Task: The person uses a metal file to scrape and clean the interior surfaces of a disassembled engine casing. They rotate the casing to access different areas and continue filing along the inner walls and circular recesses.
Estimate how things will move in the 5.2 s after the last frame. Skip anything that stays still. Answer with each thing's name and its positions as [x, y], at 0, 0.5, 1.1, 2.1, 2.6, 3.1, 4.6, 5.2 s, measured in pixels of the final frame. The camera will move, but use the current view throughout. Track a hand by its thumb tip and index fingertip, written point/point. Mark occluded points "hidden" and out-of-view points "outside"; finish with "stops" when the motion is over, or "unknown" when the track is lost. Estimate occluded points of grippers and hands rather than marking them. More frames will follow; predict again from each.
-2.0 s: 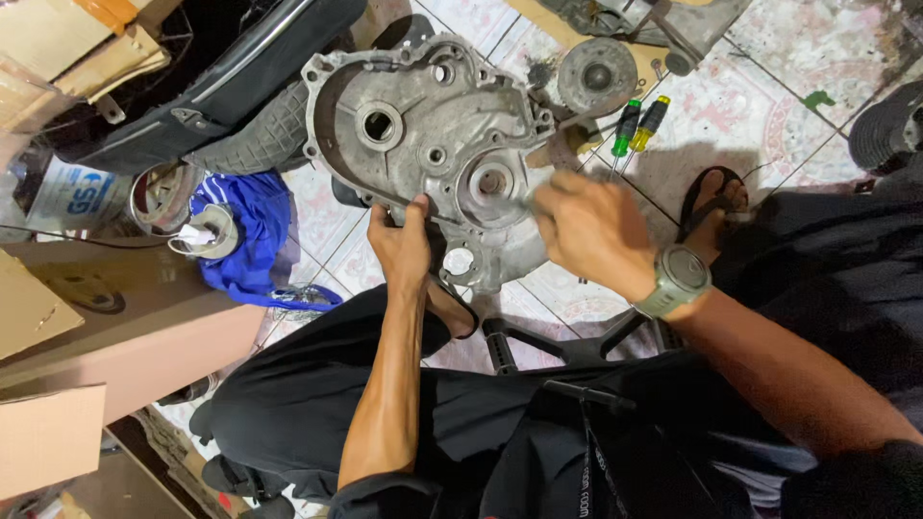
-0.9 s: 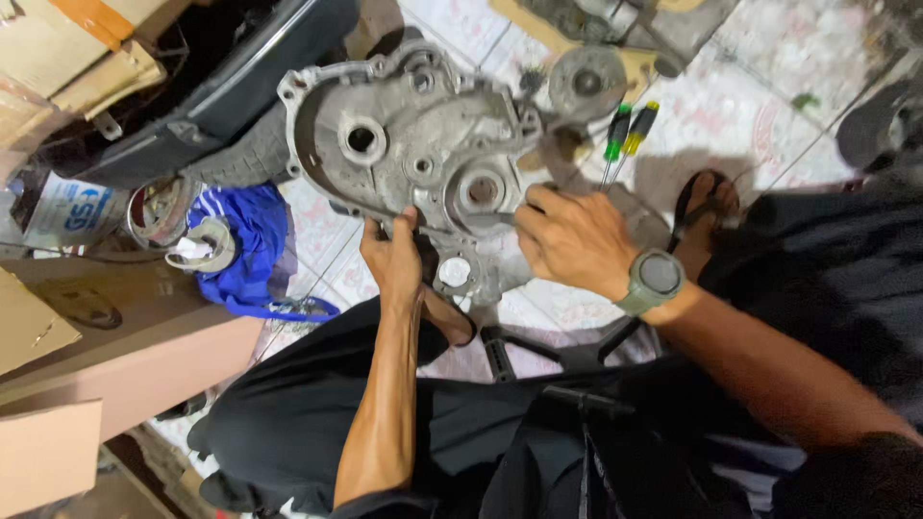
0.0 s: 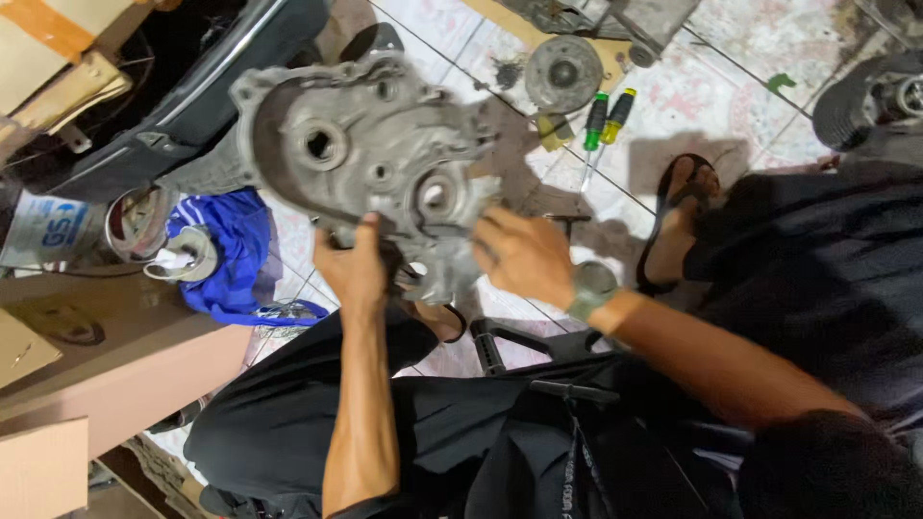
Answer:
gray metal engine casing: [379, 173] [353, 193] [391, 184] [403, 181] [393, 177] [382, 179] [387, 182] [383, 187]
flat metal file: [464, 231] [484, 206] [466, 227] [491, 217] [486, 210] [478, 209] [476, 169] [466, 182]
left hand: [377, 211]/[354, 218] [345, 235]/[334, 243] [384, 226]/[361, 229] [394, 227]/[361, 215] [390, 225]/[356, 213] [379, 220]/[368, 231] [381, 225]/[373, 234] [379, 225]/[374, 235]
right hand: [468, 249]/[476, 246] [483, 218]/[487, 199] [484, 236]/[493, 241] [505, 216]/[507, 217] [502, 209]/[502, 209] [483, 209]/[489, 210] [489, 178]/[497, 185] [478, 190]/[492, 195]

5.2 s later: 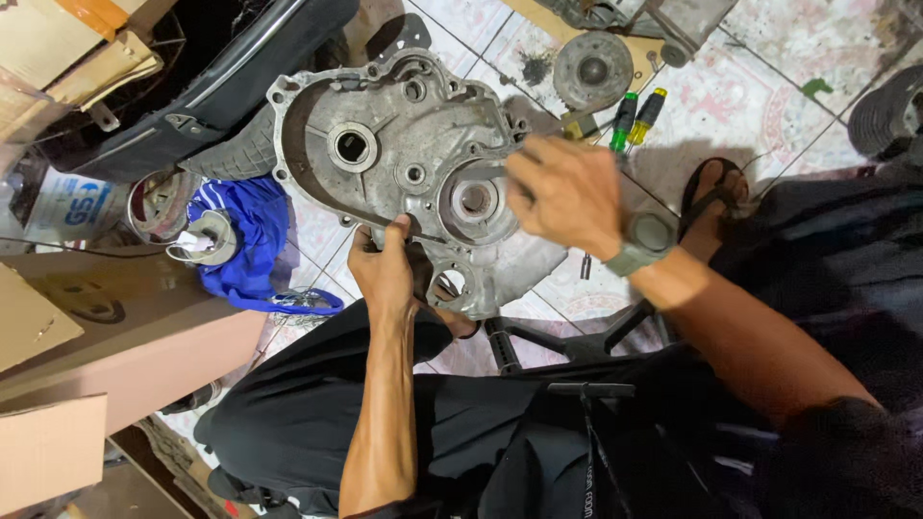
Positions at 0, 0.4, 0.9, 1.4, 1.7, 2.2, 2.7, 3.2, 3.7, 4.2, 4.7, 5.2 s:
gray metal engine casing: [414, 174] [418, 171] [427, 171] [426, 164] [423, 165] [420, 159] [427, 163] [424, 162] [412, 169] [407, 174] [391, 185] [380, 207]
flat metal file: [500, 173] [502, 173] [522, 169] [499, 201] [499, 214] [523, 214] [523, 216] [522, 215] [541, 191] [530, 201] [535, 177] [520, 183]
left hand: [408, 213]/[401, 223] [410, 210]/[400, 219] [419, 208]/[410, 215] [419, 209]/[411, 214] [414, 206]/[402, 212] [418, 211]/[404, 213] [420, 212]/[401, 222] [417, 212]/[396, 217] [413, 217]/[394, 230] [404, 219]/[388, 229] [388, 229]/[378, 237] [376, 241]/[366, 248]
right hand: [512, 182]/[526, 187] [511, 182]/[526, 192] [531, 175]/[544, 180] [506, 212]/[517, 217] [512, 220]/[526, 226] [537, 218]/[550, 222] [536, 224]/[547, 224] [532, 224]/[543, 224] [551, 192]/[559, 198] [541, 208]/[554, 202] [543, 187]/[554, 179] [529, 189]/[541, 179]

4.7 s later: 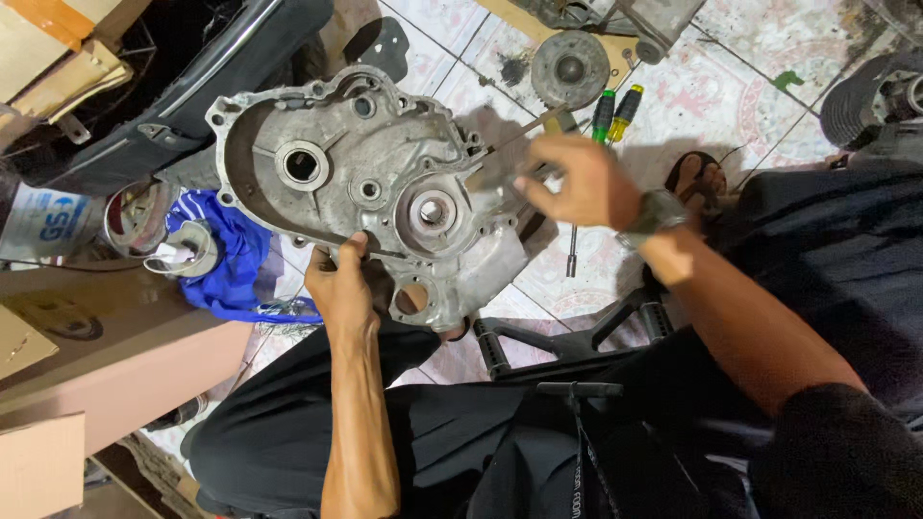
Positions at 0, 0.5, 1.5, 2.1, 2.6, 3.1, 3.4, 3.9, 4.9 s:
gray metal engine casing: [369, 190] [360, 212] [387, 207] [385, 204] [383, 203] [391, 202] [391, 204] [384, 203] [383, 199]
flat metal file: [513, 176] [499, 182] [486, 187] [492, 177] [518, 159] [506, 168] [502, 174] [491, 178] [512, 175]
right hand: [521, 186]/[532, 178] [508, 188]/[520, 178] [499, 197]/[512, 192] [504, 184]/[522, 186] [524, 175]/[542, 168] [512, 178]/[529, 172] [514, 188]/[530, 181] [502, 193]/[518, 187] [529, 202]/[534, 191]

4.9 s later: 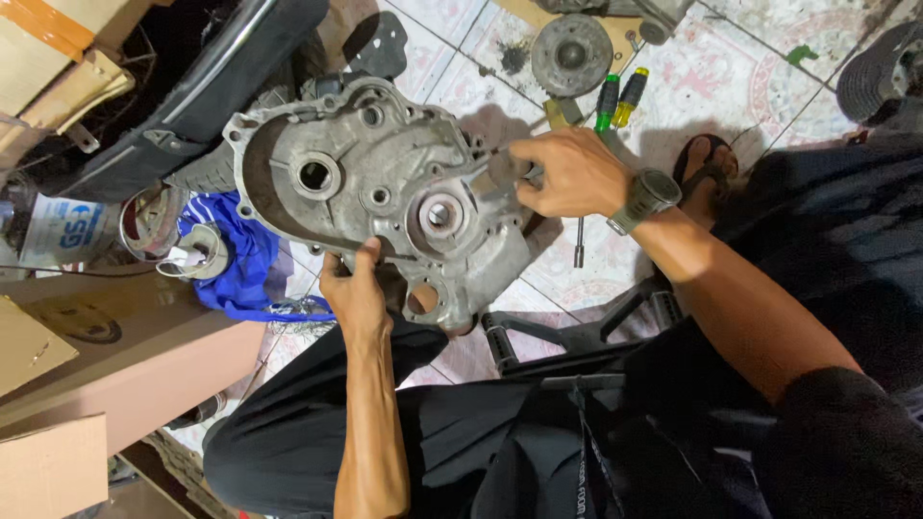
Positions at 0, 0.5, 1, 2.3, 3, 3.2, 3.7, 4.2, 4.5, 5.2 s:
flat metal file: [509, 167] [507, 181] [488, 179] [480, 202] [463, 221] [465, 227] [478, 223] [485, 221] [474, 230] [495, 208]
left hand: [379, 235]/[364, 237] [381, 236]/[361, 245] [381, 240]/[361, 245] [381, 238]/[354, 238] [387, 240]/[354, 232] [385, 235]/[350, 225] [395, 241]/[362, 235] [397, 246]/[362, 236] [383, 248]/[358, 241] [394, 244]/[360, 234]
right hand: [527, 194]/[532, 183] [522, 189]/[516, 181] [505, 199]/[502, 184] [491, 203]/[492, 205] [478, 225]/[481, 221] [483, 225]/[475, 227] [493, 227]/[501, 225] [494, 230]/[497, 228] [493, 240]/[492, 237] [514, 206]/[509, 206]

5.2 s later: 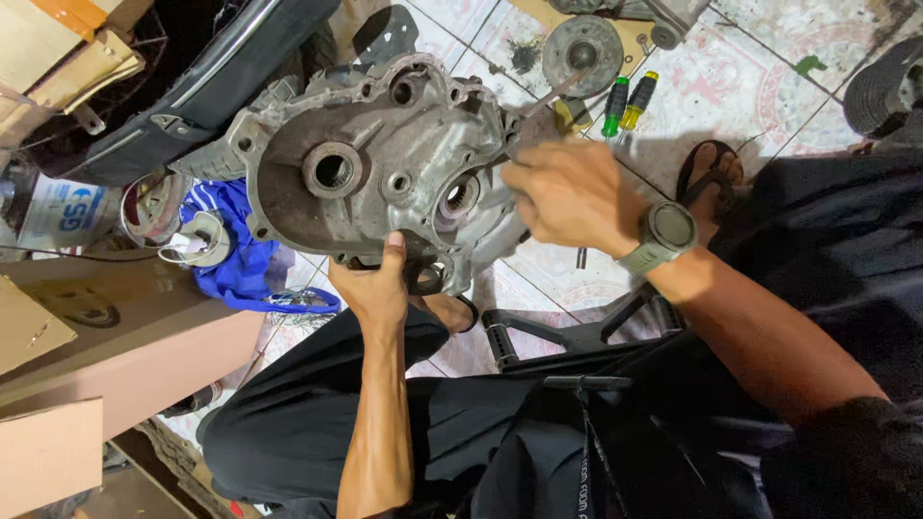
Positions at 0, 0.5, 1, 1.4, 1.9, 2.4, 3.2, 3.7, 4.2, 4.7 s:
gray metal engine casing: [399, 185] [395, 179] [393, 177] [381, 184] [384, 188] [382, 194] [390, 191] [405, 195] [408, 187] [443, 172]
flat metal file: [506, 202] [483, 208] [514, 173] [520, 172] [527, 162] [513, 169] [489, 177] [475, 180] [459, 193] [486, 176]
left hand: [403, 235]/[369, 224] [400, 230]/[376, 227] [399, 226]/[371, 223] [382, 228]/[368, 240] [385, 231]/[365, 238] [379, 230]/[371, 242] [382, 231]/[377, 240] [394, 231]/[387, 239] [399, 215]/[379, 225] [436, 185]/[406, 195]
right hand: [525, 200]/[520, 201] [499, 211]/[505, 211] [525, 186]/[530, 174] [526, 183]/[524, 178] [529, 175]/[536, 168] [515, 181]/[529, 182] [498, 181]/[501, 176] [487, 186]/[495, 184] [467, 197]/[467, 200] [486, 176]/[489, 174]

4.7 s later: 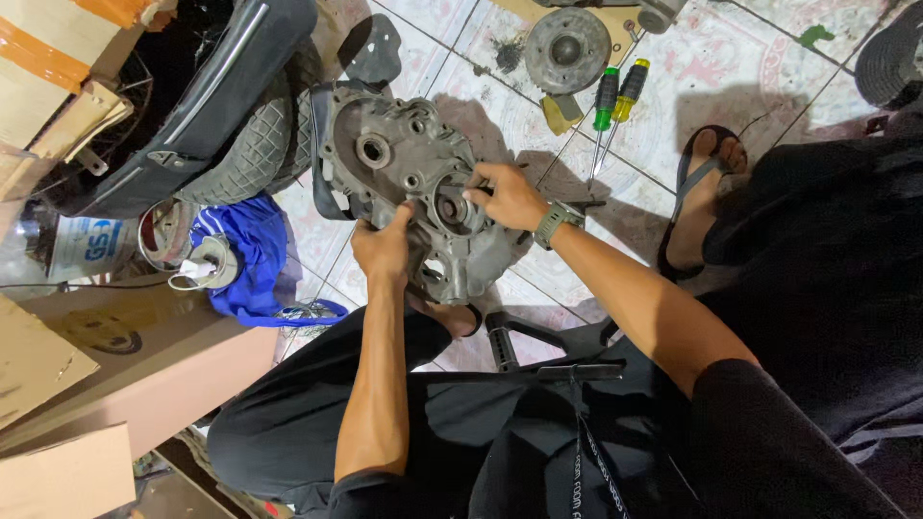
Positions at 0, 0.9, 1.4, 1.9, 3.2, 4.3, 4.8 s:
gray metal engine casing: [425, 187] [456, 182] [453, 184] [454, 179] [457, 179] stops
flat metal file: [467, 189] [503, 181] [502, 179] [505, 180] [506, 176] [507, 174] [502, 182]
left hand: [418, 203]/[392, 213] [444, 199]/[422, 212] [440, 198]/[418, 213] [445, 192]/[424, 210] [446, 186]/[422, 206] [453, 188]/[426, 203] [458, 188]/[429, 203]
right hand: [468, 189]/[470, 187] [504, 195]/[509, 188] [507, 186]/[515, 186] [514, 188]/[519, 190] [515, 192]/[522, 190] [509, 184]/[516, 184] [506, 189]/[512, 188]

